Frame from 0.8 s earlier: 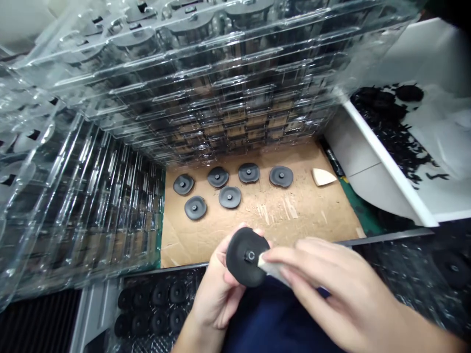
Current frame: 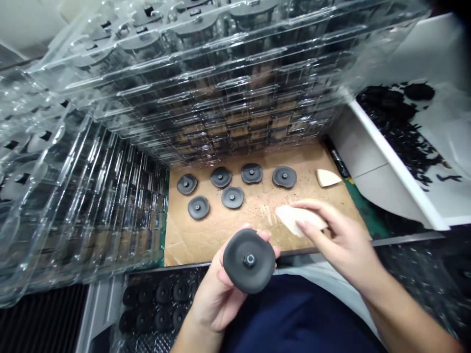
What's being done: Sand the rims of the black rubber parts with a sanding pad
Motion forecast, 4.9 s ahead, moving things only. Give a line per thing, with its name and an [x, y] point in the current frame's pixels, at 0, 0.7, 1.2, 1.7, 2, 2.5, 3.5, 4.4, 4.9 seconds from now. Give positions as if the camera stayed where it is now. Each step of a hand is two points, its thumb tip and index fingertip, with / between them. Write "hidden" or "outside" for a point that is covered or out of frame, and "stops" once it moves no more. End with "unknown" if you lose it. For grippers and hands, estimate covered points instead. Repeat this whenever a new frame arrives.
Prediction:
black rubber disc with center stud: [249, 261] [245, 267] [235, 252] [239, 250] [246, 255] [246, 270] [245, 252] [239, 254] [259, 259]
white wedge-shaped sanding pad: [299, 220] [236, 239] [293, 269] [291, 249] [292, 235] [235, 245] [260, 247] [248, 286] [272, 248]
left hand: [229, 274]/[250, 231] [235, 269]/[243, 223] [217, 265]/[235, 225] [216, 254]/[240, 226] [223, 259]/[248, 229] [237, 271]/[245, 226] [239, 275]/[242, 226] [250, 264]/[242, 226] [254, 266]/[248, 226]
right hand: [295, 227]/[285, 216] [265, 251]/[237, 244] [292, 262]/[278, 257] [287, 245]/[277, 238] [292, 233]/[282, 225] [264, 253]/[236, 243] [276, 265]/[255, 241] [249, 279]/[226, 269] [286, 258]/[261, 249]

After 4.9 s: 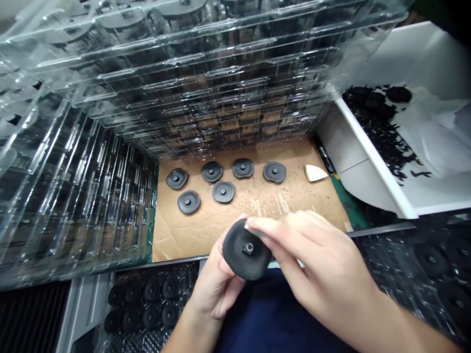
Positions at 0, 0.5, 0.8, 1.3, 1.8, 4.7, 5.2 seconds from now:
black rubber disc with center stud: [247, 249] [242, 257] [238, 263] [235, 248] [250, 245] [266, 302] [215, 267]
white wedge-shaped sanding pad: [258, 232] [236, 233] [270, 229] [252, 218] stops
right hand: [272, 244]/[249, 237] [255, 236]/[233, 235] [273, 225]/[261, 217] [259, 216]/[250, 206] [284, 244]/[273, 226] outside/[248, 272] [256, 228]/[247, 213]

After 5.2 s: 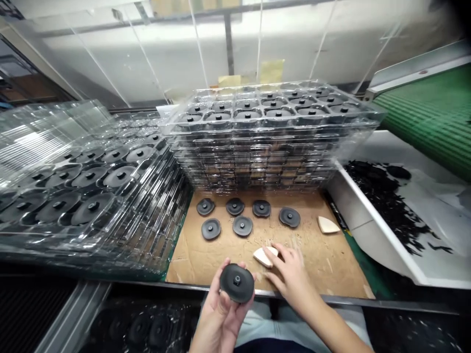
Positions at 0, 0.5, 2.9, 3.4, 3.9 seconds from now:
black rubber disc with center stud: [237, 282] [234, 243] [262, 267] [261, 270] [261, 272]
white wedge-shaped sanding pad: [266, 256] [264, 271] [273, 262] [267, 239] hidden
left hand: [221, 290]/[227, 263] [223, 244]/[228, 231] [253, 255]/[272, 258] unknown
right hand: [270, 265]/[263, 248] [269, 270]/[262, 262] [281, 257]/[271, 252] [275, 245]/[255, 250] [273, 241]/[253, 243]

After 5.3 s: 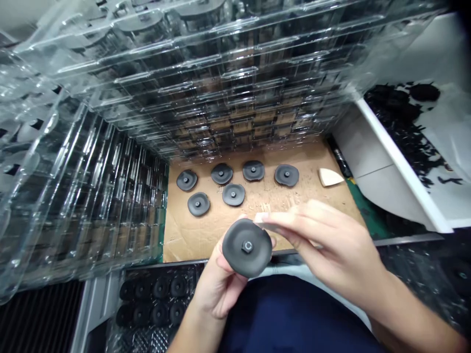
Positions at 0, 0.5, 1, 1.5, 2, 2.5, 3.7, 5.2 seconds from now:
black rubber disc with center stud: [247, 247] [249, 245] [249, 242] [243, 232] [251, 248] [253, 249] [251, 250] [261, 251]
white wedge-shaped sanding pad: [266, 221] [303, 224] [254, 232] [277, 223] [251, 230] [270, 270] [271, 247] [288, 243]
left hand: [234, 254]/[247, 216] [233, 253]/[246, 219] [239, 247]/[241, 217] [229, 234]/[239, 212] [248, 239]/[248, 214] [256, 258]/[249, 220] [260, 267]/[247, 223] [268, 261]/[254, 219]
right hand: [286, 230]/[265, 222] [301, 228]/[291, 214] [275, 236]/[253, 233] [274, 219]/[265, 216] [272, 233]/[254, 219] [275, 265]/[255, 267] [281, 248]/[259, 240] [302, 245]/[277, 242]

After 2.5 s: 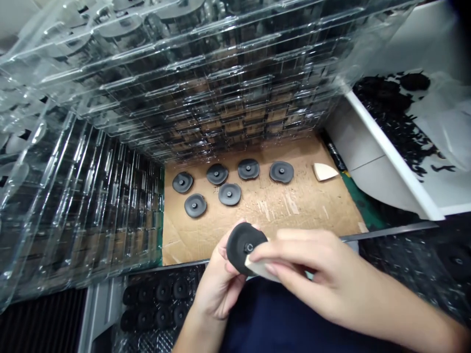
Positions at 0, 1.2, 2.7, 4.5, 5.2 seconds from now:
white wedge-shaped sanding pad: [262, 268] [262, 245] [278, 240] [221, 240] [238, 229]
left hand: [248, 257]/[243, 220] [252, 266]/[240, 223] [261, 260]/[248, 218] [251, 250]/[243, 219] [245, 242]/[238, 213]
right hand: [267, 263]/[247, 266] [272, 245]/[250, 239] [292, 241]/[267, 240] [250, 232]/[225, 241] [260, 229]/[242, 216]

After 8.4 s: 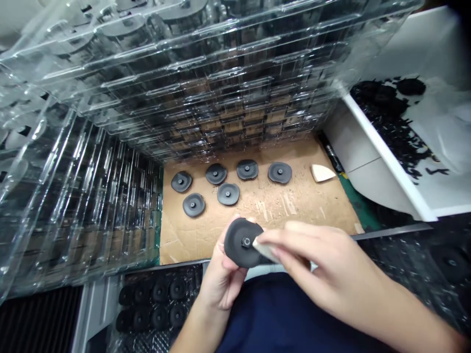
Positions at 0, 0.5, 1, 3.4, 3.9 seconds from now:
black rubber disc with center stud: [245, 243] [244, 266] [247, 318] hidden hidden
white wedge-shaped sanding pad: [266, 250] [282, 207] [282, 209] hidden [314, 196]
left hand: [230, 262]/[237, 217] [214, 286]/[238, 231] [204, 314]/[252, 276] unknown
right hand: [276, 248]/[256, 246] [285, 208]/[279, 199] [292, 209]/[289, 203] unknown

